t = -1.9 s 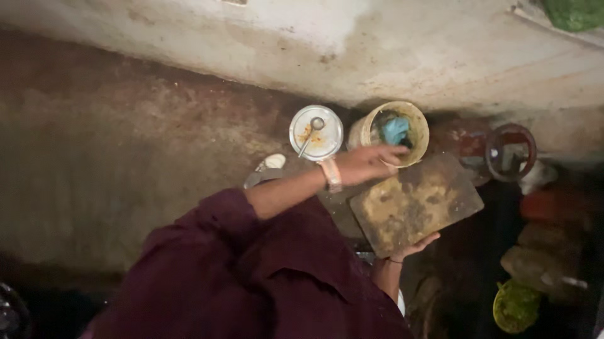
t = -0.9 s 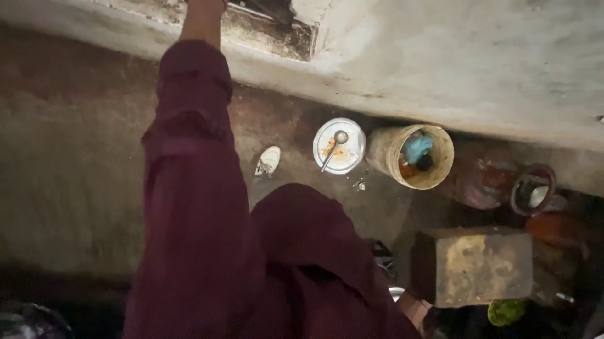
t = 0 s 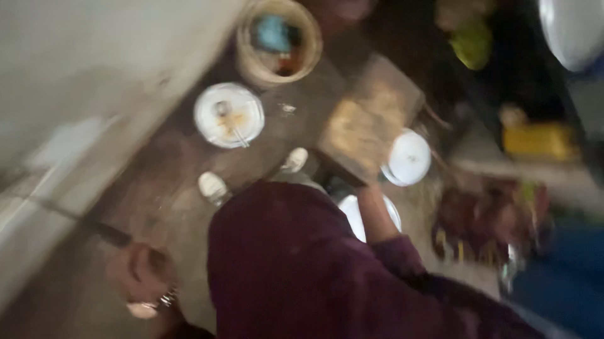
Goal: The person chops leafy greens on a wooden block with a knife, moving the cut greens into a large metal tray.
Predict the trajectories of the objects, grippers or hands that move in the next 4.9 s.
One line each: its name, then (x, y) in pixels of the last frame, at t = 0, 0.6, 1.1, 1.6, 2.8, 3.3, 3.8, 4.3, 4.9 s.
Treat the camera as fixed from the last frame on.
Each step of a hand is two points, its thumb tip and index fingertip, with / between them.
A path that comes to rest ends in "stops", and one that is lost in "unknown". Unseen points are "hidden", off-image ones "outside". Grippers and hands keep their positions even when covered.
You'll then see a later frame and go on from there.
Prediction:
wooden chopping block: (370, 120) (405, 128) (464, 98) (591, 13) outside stops
long knife with dark handle: (80, 221) (258, 140) (298, 22) outside outside outside outside outside outside
left hand: (149, 240)/(143, 238) (258, 164)/(249, 157) (258, 71)/(248, 64) (260, 26)/(244, 25) outside outside outside outside outside
right hand: (375, 152)/(339, 125) (420, 149)/(377, 117) (482, 148)/(469, 113) (537, 53)/outside (527, 13)/(532, 11) (517, 11)/(511, 17) outside outside outside

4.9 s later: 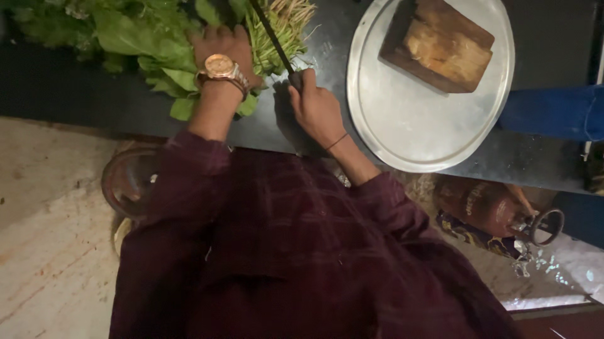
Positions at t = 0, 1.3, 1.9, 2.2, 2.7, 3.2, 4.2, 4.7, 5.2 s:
long knife with dark handle: (278, 49) (282, 75) (291, 83) (293, 84) (305, 82) (333, 74) (268, 82) (223, 51) (282, 97)
bunch of broad-leaf spinach: (203, 52) (207, 51) (204, 54) (209, 57) (196, 49) (183, 70) (168, 84) (164, 84) (171, 81)
bundle of spinach root ends: (288, 24) (294, 26) (287, 40) stops
left hand: (260, 86)/(235, 24) (265, 71)/(241, 22) (260, 79)/(237, 22) (263, 81)/(244, 7) (261, 72)/(236, 3) (264, 80)/(231, 40) (244, 89)/(209, 50) (235, 86)/(193, 31) (233, 81)/(171, 29)
right hand: (291, 88)/(304, 79) (304, 102)/(310, 94) (310, 124)/(320, 110) (312, 127)/(322, 118) (313, 119)/(324, 115) (327, 106)/(334, 107) (283, 97)/(291, 90) (252, 88)/(263, 70) (265, 101)/(274, 97)

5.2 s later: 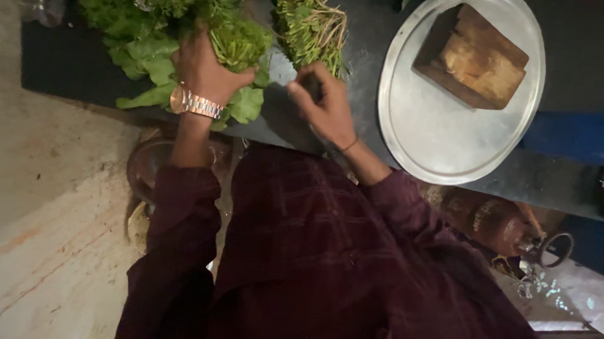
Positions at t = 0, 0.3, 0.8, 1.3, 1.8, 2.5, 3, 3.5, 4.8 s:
long knife with dark handle: (307, 83) (219, 55) (212, 68) (279, 49) (268, 47) (261, 52) (297, 31) (276, 27) hidden
bunch of broad-leaf spinach: (193, 66) (184, 63) (187, 65) (188, 62) (192, 59) (188, 59) (195, 57) (190, 59) (197, 81)
left hand: (254, 70)/(197, 14) (252, 76)/(225, 42) (262, 77)/(221, 30) (256, 57)/(220, 25) (259, 55)/(219, 9) (260, 64)/(236, 31) (263, 62)/(231, 37) (266, 60)/(221, 10) (242, 102)/(216, 56)
right hand: (291, 86)/(299, 83) (251, 76)/(257, 47) (253, 80)/(253, 36) (271, 61)/(280, 52) (272, 75)/(278, 71) (265, 73)/(273, 65) (270, 61)/(288, 49) (269, 51)/(273, 39) outside/(382, 1)

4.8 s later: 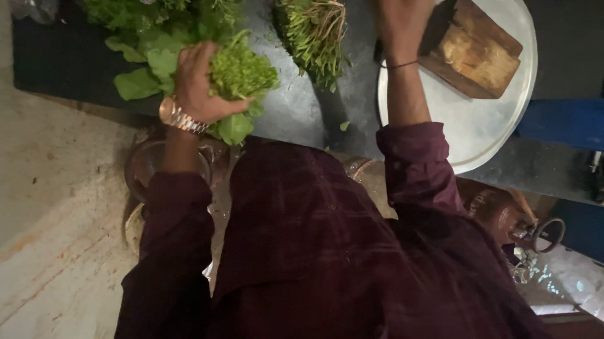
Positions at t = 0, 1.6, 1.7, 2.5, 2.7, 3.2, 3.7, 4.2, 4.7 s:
long knife with dark handle: hidden (418, 124) (419, 124) (391, 79) (384, 68) (345, 86) (380, 64) (374, 62) (360, 71)
bunch of broad-leaf spinach: (203, 75) (302, 16) (303, 14) outside outside outside outside outside outside
left hand: (247, 97)/(222, 50) (359, 60)/(334, 41) unknown
right hand: outside (401, 141)/(419, 118) (407, 139)/(423, 117) (374, 93)/(396, 81) (363, 86)/(378, 88) (338, 101)/(349, 103) (361, 80)/(372, 82) (354, 84)/(365, 89) (350, 79)/(360, 83)

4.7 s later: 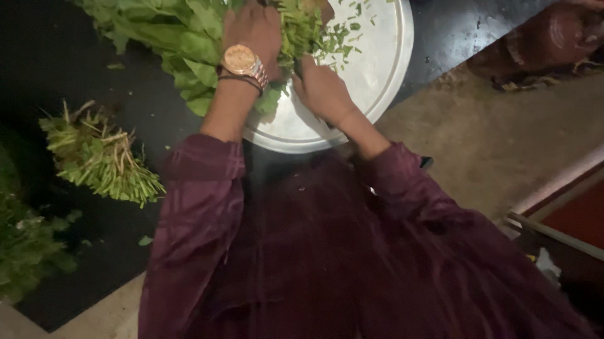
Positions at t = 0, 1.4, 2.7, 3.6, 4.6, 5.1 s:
long knife with dark handle: (294, 58) (292, 49) (284, 48) (287, 46) (303, 44) (291, 51)
bunch of broad-leaf spinach: (196, 45) (186, 43) (188, 44) (184, 43) (177, 35) (193, 56)
left hand: (272, 63)/(266, 8) (253, 35)/(246, 13) (261, 54)/(248, 10) (261, 58)/(246, 15) (273, 42)/outside (256, 27)/(252, 18)
right hand: (294, 75)/(306, 66) (297, 87)/(308, 76) (294, 81)/(302, 65) (305, 85)/(304, 49) (303, 73)/(314, 57) (287, 79)/(304, 62)

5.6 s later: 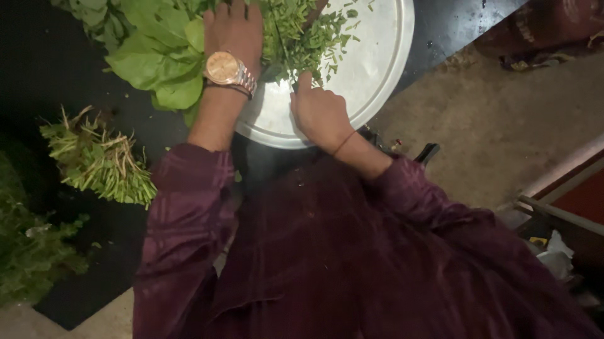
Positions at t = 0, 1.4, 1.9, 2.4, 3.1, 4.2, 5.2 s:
long knife with dark handle: (286, 58) (276, 49) (287, 34) (268, 43) (269, 44) (289, 26) (282, 41)
bunch of broad-leaf spinach: (189, 49) (181, 53) (178, 52) (180, 50) (184, 52) (182, 29) (199, 52)
left hand: (247, 42)/(249, 12) (246, 41)/(242, 6) (237, 39)/outside (237, 28)/(229, 1) (251, 52)/outside (257, 28)/outside (244, 41)/(246, 14)
right hand: (293, 98)/(308, 86) (275, 74)/(289, 62) (294, 71)/(308, 58) (281, 77)/(291, 68) (278, 83)/(292, 69) (298, 66)/(311, 48) (294, 57)/(302, 43)

